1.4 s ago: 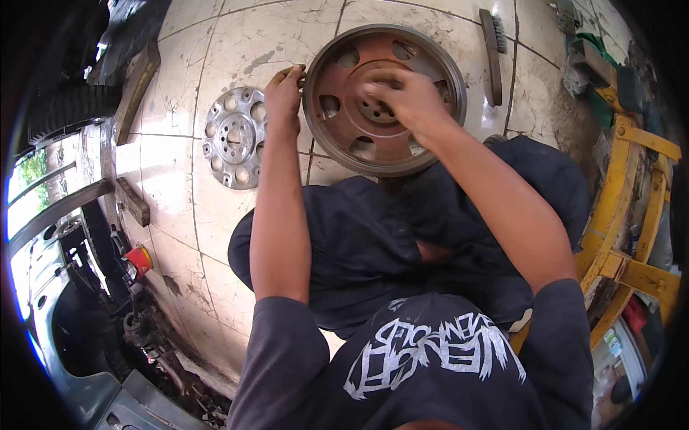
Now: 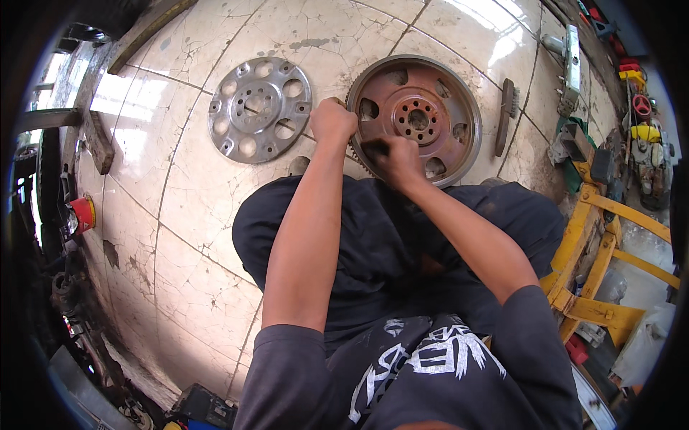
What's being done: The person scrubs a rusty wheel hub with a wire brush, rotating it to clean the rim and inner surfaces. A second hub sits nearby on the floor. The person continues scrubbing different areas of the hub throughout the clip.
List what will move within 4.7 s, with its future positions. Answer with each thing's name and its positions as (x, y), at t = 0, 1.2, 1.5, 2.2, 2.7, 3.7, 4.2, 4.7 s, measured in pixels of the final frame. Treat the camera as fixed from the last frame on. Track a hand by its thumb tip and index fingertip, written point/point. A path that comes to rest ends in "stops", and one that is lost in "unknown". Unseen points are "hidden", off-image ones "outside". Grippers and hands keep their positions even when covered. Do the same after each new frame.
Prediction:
small piece of sandpaper: (371, 147) (363, 113) (359, 119) (362, 109) (356, 110) (361, 100) (349, 120) (359, 96)
right hand: (371, 149)/(367, 140) (362, 117)/(360, 111) (358, 122)/(358, 116) (359, 111)/(361, 105) (355, 112)/(358, 107) (361, 100)/(363, 95) (350, 119)/(352, 115) (354, 103)/(356, 98)

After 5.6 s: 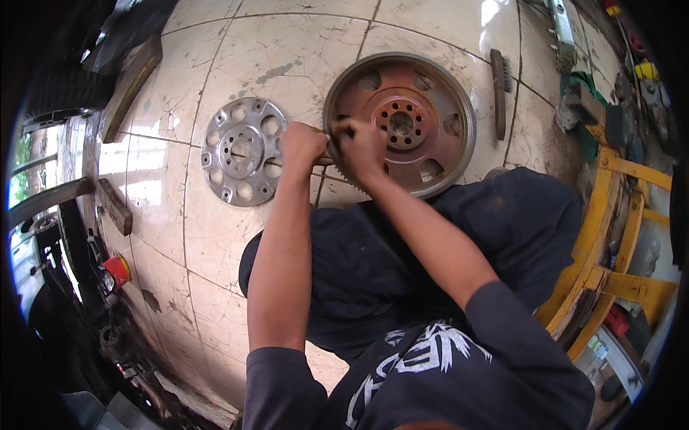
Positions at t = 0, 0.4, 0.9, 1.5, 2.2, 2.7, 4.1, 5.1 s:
small piece of sandpaper: (337, 128) (334, 108) (333, 133) (336, 112) (334, 122) (337, 147) (357, 162) (357, 101)
left hand: (321, 138)/(310, 139) (318, 137)/(307, 139) (327, 139)/(307, 142) (318, 136)/(311, 137) (319, 132)/(312, 136) (318, 131)/(307, 137) (328, 132)/(312, 133) (340, 95)/(335, 89)
right hand: (337, 124)/(336, 119) (334, 111)/(334, 105) (339, 131)/(337, 126) (337, 112)/(339, 107) (334, 121)/(334, 116) (344, 146)/(340, 141) (356, 166)/(357, 157) (371, 102)/(368, 91)

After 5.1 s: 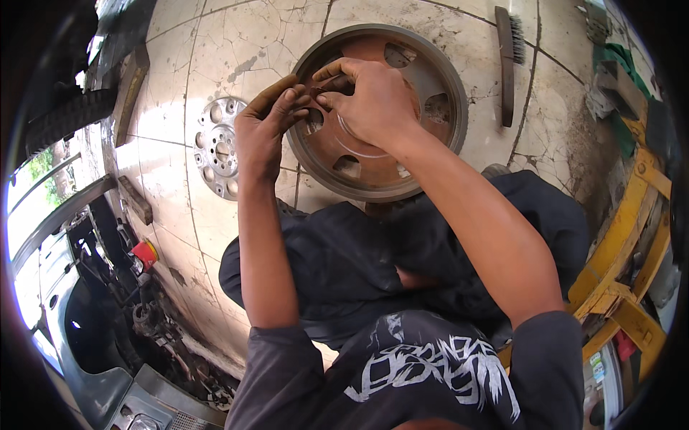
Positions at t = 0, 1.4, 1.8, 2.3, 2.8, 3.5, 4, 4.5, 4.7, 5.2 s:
small piece of sandpaper: (312, 91) (414, 159) (415, 159) (415, 158) (438, 147) (345, 106) (338, 93) (321, 93) (329, 90) (325, 80)
left hand: (290, 89)/(292, 79) (318, 89)/(293, 88) (312, 90)/(293, 93) (296, 109)/(295, 95) (295, 112)/(295, 97) (285, 95)/(282, 88) (338, 97)/(332, 87) (316, 94)/(312, 85) (325, 91)/(322, 84) (320, 86)/(319, 76)
right hand: (323, 93)/(322, 78) (431, 163)/(421, 156) (423, 172)/(417, 164) (431, 163)/(422, 159) (432, 163)/(428, 157) (349, 115)/(350, 100) (342, 101)/(344, 78) (325, 104)/(329, 83) (328, 103)/(331, 84) (327, 90)/(330, 82)

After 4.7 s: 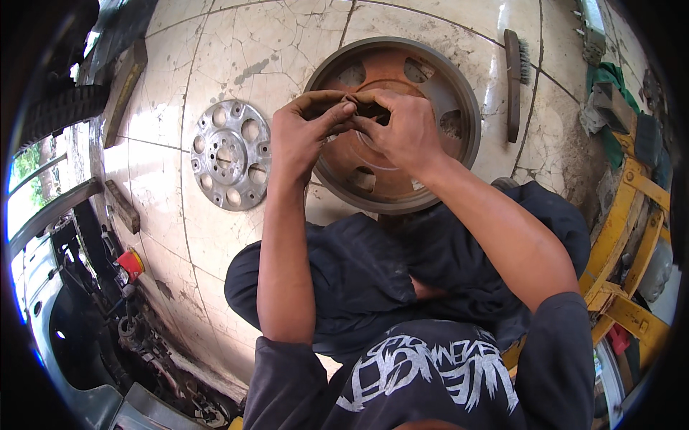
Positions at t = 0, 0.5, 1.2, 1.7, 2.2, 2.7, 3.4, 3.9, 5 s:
rusty toothed flywheel hub: (391, 126) (391, 126) (391, 126) (391, 126) (391, 126) (391, 126) (391, 126) (395, 116) (400, 115)
small piece of sandpaper: (351, 103) (348, 94) (351, 96) (348, 105) (347, 109) (348, 104) (354, 105) (362, 92) (323, 108)
left hand: (348, 105)/(342, 97) (344, 98)/(339, 89) (352, 107)/(344, 90) (345, 110)/(344, 100) (344, 112)/(341, 108) (342, 107)/(347, 103) (353, 111)/(354, 99) (298, 91)/(295, 92) (285, 96)/(301, 100)
right hand: (351, 117)/(353, 97) (352, 104)/(352, 96) (354, 99)/(350, 89) (357, 113)/(352, 100) (348, 128)/(352, 109) (349, 114)/(354, 104) (355, 117)/(362, 102) (361, 106)/(360, 83) (327, 112)/(320, 101)

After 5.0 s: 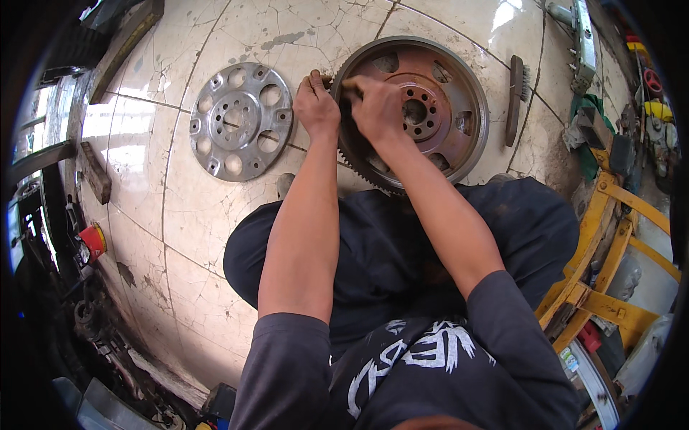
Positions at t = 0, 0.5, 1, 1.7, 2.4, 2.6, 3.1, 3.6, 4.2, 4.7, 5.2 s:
rusty toothed flywheel hub: (410, 113) (411, 115) (410, 116) (410, 115) (412, 115) (411, 114) (401, 115) stops
small piece of sandpaper: (348, 90) (350, 84) (345, 105) (348, 91) (350, 116) (347, 92) (340, 112) (336, 107) (341, 106) (339, 109) (338, 119)
left hand: (314, 71)/(323, 81) (313, 71)/(323, 82) (312, 70)/(321, 82) (319, 58)/(322, 77) (318, 60)/(324, 77) (316, 60)/(323, 77) (308, 60)/(314, 80) (301, 62)/(307, 80) (307, 58)/(312, 78) (306, 59)/(312, 79) (303, 60)/(308, 82)
right hand: (351, 95)/(347, 83) (352, 93)/(346, 86) (351, 103)/(346, 99) (353, 98)/(347, 90) (354, 116)/(348, 108) (354, 99)/(347, 91) (351, 114)/(337, 109) (346, 112)/(336, 105) (348, 115)/(338, 107) (349, 116)/(340, 108) (350, 122)/(338, 119)

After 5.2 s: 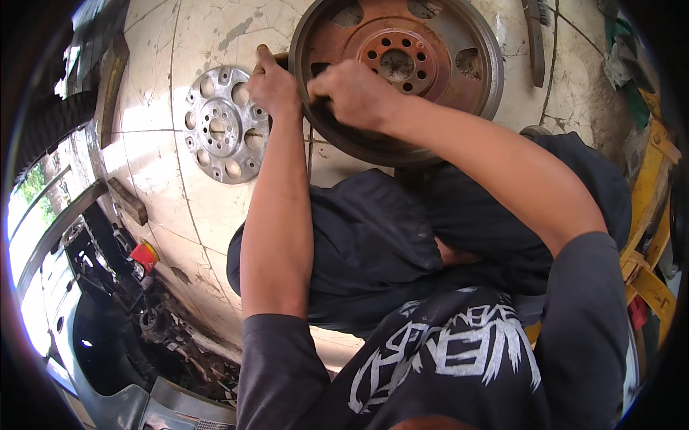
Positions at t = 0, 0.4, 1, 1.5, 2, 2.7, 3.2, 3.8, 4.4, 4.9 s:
small piece of sandpaper: (314, 96) (312, 101) (317, 17) (302, 73) (313, 50) (316, 63) (315, 59) (385, 42) (347, 84) (346, 60)
left hand: (260, 45)/(282, 62) (257, 49)/(279, 64) (244, 50)/(266, 67) (254, 42)/(280, 51) (271, 35)/(290, 50) (275, 32)/(293, 47) (274, 34)/(292, 49) (260, 29)/(273, 35) (340, 93)/(332, 86) (336, 64)/(340, 63)
right hand: (330, 95)/(315, 95) (327, 100)/(317, 102) (316, 24)/(324, 7) (311, 75)/(306, 65) (321, 60)/(315, 53) (317, 57)/(315, 50) (317, 57)/(314, 48) (392, 58)/(391, 29) (351, 83)/(339, 88) (355, 60)/(350, 59)

